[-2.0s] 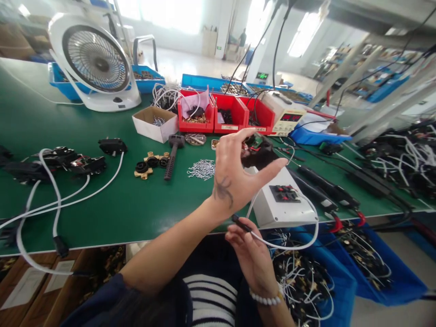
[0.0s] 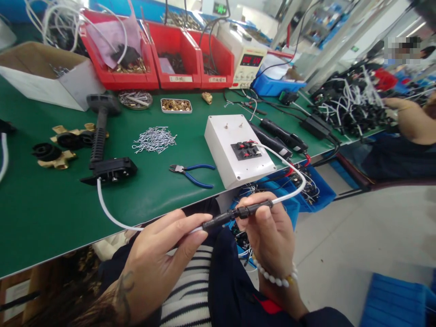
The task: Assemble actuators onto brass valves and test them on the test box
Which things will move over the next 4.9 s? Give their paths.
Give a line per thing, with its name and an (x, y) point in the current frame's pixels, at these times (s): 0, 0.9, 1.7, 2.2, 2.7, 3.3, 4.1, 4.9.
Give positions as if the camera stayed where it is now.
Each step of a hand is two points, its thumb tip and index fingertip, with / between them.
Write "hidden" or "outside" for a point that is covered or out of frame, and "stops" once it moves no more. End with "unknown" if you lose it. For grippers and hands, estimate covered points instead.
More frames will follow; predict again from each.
black actuator with white cable: (112, 170) (112, 170) (139, 188) (131, 208) (139, 210) (135, 205) (142, 212) (143, 187)
white test lead with black connector: (300, 188) (275, 184) (216, 184) stops
left hand: (198, 224)/(210, 219) (206, 225)/(209, 217) (150, 201)/(120, 167) (156, 234)/(96, 176) (158, 237)/(117, 183) (148, 230)/(117, 206) (143, 229)/(143, 214) (131, 159)/(129, 162)
right hand: (261, 205)/(248, 203) (246, 209)/(235, 210) (236, 109)/(233, 107) (231, 105)/(228, 125) (230, 108)/(226, 125) (254, 94)/(249, 100) (145, 249)/(149, 179) (142, 197)/(154, 172)

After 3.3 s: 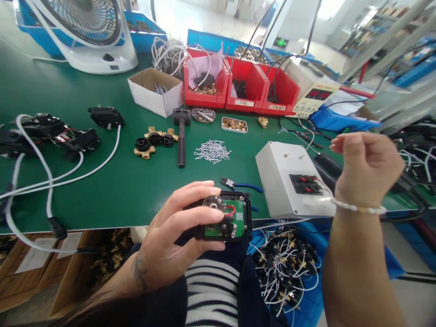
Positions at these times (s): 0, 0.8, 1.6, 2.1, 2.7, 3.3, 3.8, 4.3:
black actuator with white cable: (227, 216) (227, 223) (208, 195) (203, 191) (193, 175) stops
brass valve with black cap: (144, 147) (144, 147) (144, 147) (145, 148) (146, 149) (226, 207) (220, 207) (229, 222)
blue-handled cutting pliers: (238, 186) (238, 186) (238, 186) (238, 186) (238, 186) (238, 186) (239, 186) (262, 193)
black hammer: (182, 135) (182, 135) (182, 135) (167, 111) (161, 121) stops
left hand: (222, 240)/(223, 214) (217, 237)/(227, 225) (201, 167)/(195, 168) (154, 114)/(150, 114) (155, 155)/(151, 144) (241, 220)/(235, 191) (221, 196)/(225, 201) (224, 202)/(243, 216)
right hand: (340, 136)/(330, 139) (221, 258)/(231, 194) (206, 204)/(213, 182) (209, 189)/(214, 176) (212, 196)/(223, 178) (225, 229)/(225, 201) (241, 189)/(242, 193) (272, 198)/(257, 209)

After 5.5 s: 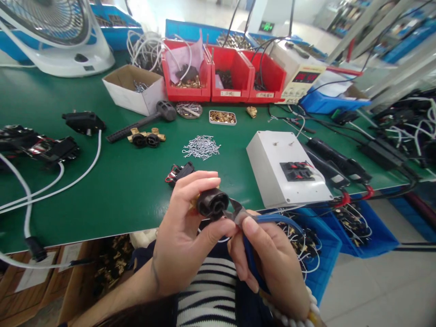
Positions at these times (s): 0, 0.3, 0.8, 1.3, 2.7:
brass valve with black cap: (211, 203) (208, 213) (202, 209) (199, 210) (273, 206)
blue-handled cutting pliers: (251, 223) (250, 227) (246, 225) (243, 222) (296, 231)
left hand: (235, 218)/(221, 182) (242, 229)/(220, 191) (238, 223)/(214, 191) (235, 218)/(213, 192) (267, 221)/(256, 193)
right hand: (242, 212)/(242, 277) (242, 217)/(242, 283) (238, 216)/(235, 276) (234, 216)/(218, 244) (291, 223)/(267, 240)

